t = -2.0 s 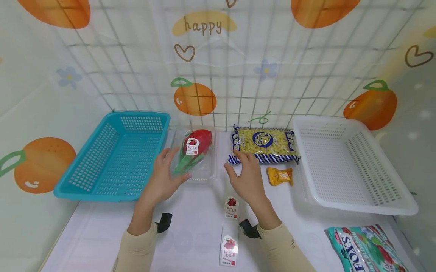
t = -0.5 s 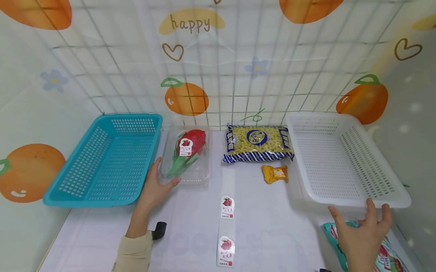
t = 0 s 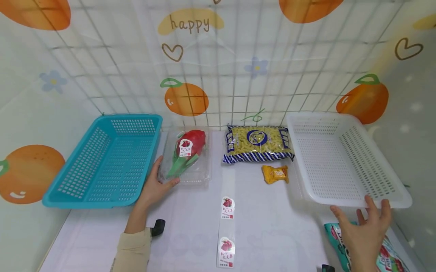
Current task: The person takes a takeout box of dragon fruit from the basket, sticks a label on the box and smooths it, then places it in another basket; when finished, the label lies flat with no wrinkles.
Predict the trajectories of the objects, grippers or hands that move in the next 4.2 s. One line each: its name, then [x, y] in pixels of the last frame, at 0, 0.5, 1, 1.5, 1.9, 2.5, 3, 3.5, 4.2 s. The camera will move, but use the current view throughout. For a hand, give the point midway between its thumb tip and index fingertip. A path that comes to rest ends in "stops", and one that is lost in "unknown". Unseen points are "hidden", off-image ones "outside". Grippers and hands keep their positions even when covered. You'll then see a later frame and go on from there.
clear takeout box of dragon fruit: [187, 156] [187, 156] [187, 156] [187, 156] [187, 156] [188, 155] [187, 155] [192, 156] [204, 153]
left hand: [168, 167] [172, 165] [172, 162] [167, 158] [168, 156] [166, 154] [165, 156] [168, 155] [177, 152]

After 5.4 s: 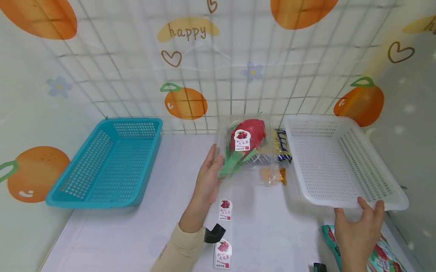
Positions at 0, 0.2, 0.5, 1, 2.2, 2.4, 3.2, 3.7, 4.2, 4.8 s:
clear takeout box of dragon fruit: [247, 150] [254, 148] [266, 149] [281, 148] [319, 150] [323, 149] [333, 147] [340, 149] [337, 150] [337, 152]
left hand: [217, 149] [225, 148] [237, 148] [252, 147] [290, 146] [294, 145] [304, 142] [312, 145] stops

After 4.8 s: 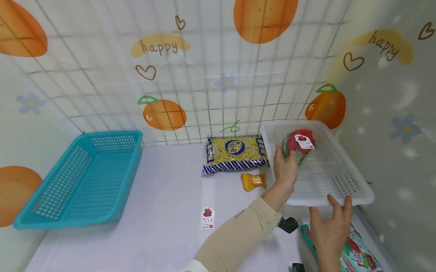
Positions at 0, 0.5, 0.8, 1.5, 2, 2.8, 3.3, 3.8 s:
left hand: [285, 147] [286, 149] [285, 150] [286, 153] [287, 153] [287, 155] stops

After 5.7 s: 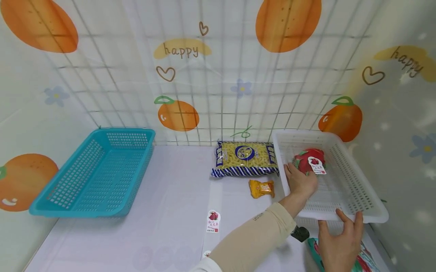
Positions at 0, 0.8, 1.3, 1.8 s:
left hand: [297, 167] [297, 155] [269, 150] unknown

